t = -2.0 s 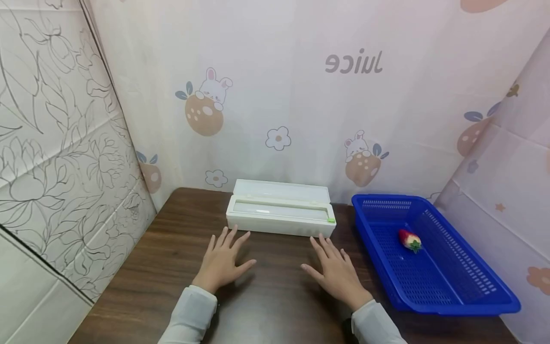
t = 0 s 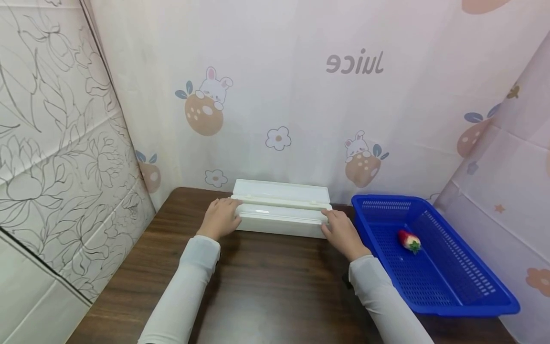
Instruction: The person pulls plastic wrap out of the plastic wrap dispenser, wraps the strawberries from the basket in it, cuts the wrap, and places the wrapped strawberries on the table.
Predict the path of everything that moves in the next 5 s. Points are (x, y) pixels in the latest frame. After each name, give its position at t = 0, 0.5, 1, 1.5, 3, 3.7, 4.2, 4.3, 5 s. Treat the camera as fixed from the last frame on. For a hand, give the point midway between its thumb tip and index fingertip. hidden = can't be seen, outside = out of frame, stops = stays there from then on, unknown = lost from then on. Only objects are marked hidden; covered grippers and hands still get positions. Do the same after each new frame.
left hand: (247, 209) (252, 215) (251, 212) (248, 213) (255, 208) (256, 207) (256, 204) (255, 203) (254, 199)
right hand: (332, 218) (328, 219) (328, 220) (329, 219) (327, 216) (327, 212) (329, 208) (330, 207) (333, 205)

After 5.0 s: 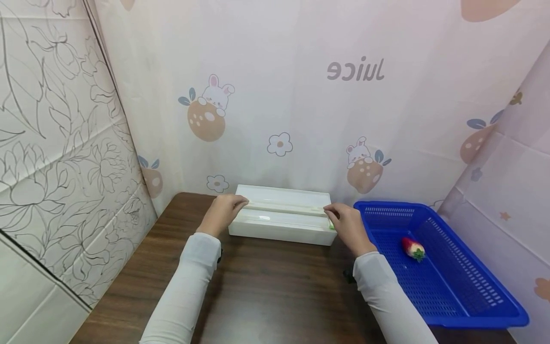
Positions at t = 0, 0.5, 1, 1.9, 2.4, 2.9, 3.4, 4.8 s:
left hand: (255, 204) (254, 201) (253, 198) (251, 196) (250, 195) (249, 194) (249, 193) (246, 189)
right hand: (334, 211) (336, 209) (338, 205) (342, 205) (343, 205) (345, 205) (347, 204) (354, 202)

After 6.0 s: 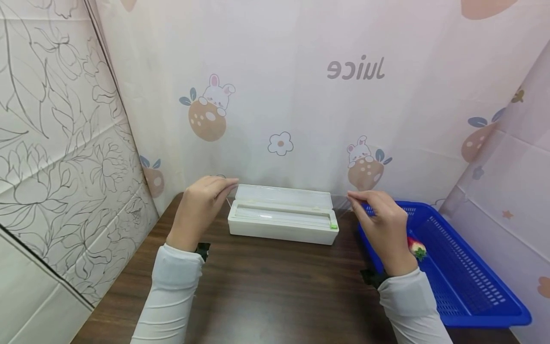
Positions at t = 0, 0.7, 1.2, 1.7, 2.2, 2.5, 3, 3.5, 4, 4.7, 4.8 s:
left hand: (243, 186) (242, 184) (241, 183) (240, 184) (239, 182) (239, 181) (238, 186) (237, 187) (235, 191) stops
right hand: (360, 198) (362, 196) (363, 195) (365, 195) (367, 194) (368, 194) (368, 194) (368, 199) (369, 205) (370, 209) (371, 210)

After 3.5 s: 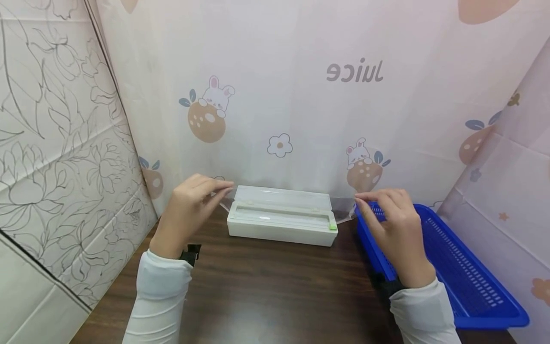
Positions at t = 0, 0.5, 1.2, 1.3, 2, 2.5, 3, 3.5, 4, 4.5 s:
clear plastic wrap sheet: (290, 204) (290, 209) (289, 212) (289, 212) (290, 217) (289, 227) (286, 239) (286, 245) (285, 252) (284, 256)
left hand: (237, 190) (235, 193) (233, 195) (233, 195) (235, 202) (236, 213) (241, 223) (244, 235) (246, 245) (245, 259)
right hand: (368, 201) (368, 207) (370, 211) (370, 212) (371, 218) (367, 233) (360, 243) (355, 253) (351, 264) (346, 278)

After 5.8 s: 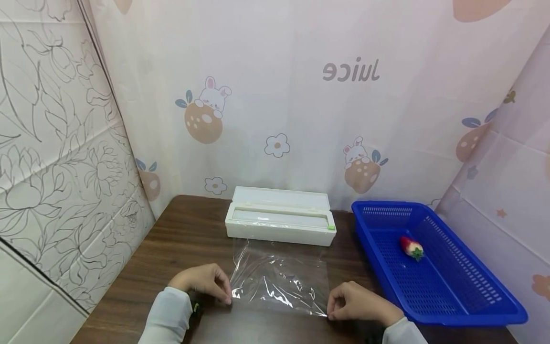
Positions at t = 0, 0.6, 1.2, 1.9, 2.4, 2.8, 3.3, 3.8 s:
left hand: (235, 304) (237, 300) (245, 272) (245, 258) (242, 257) (242, 257) (246, 259) (248, 262)
right hand: (341, 320) (335, 322) (332, 303) (344, 275) (368, 254) (384, 252) (397, 245) (409, 243)

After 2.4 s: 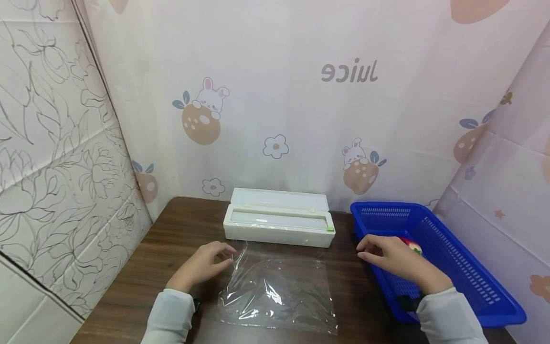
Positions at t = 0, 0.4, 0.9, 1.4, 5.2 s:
right hand: (367, 255) (383, 253) (397, 246) (408, 244) (416, 243)

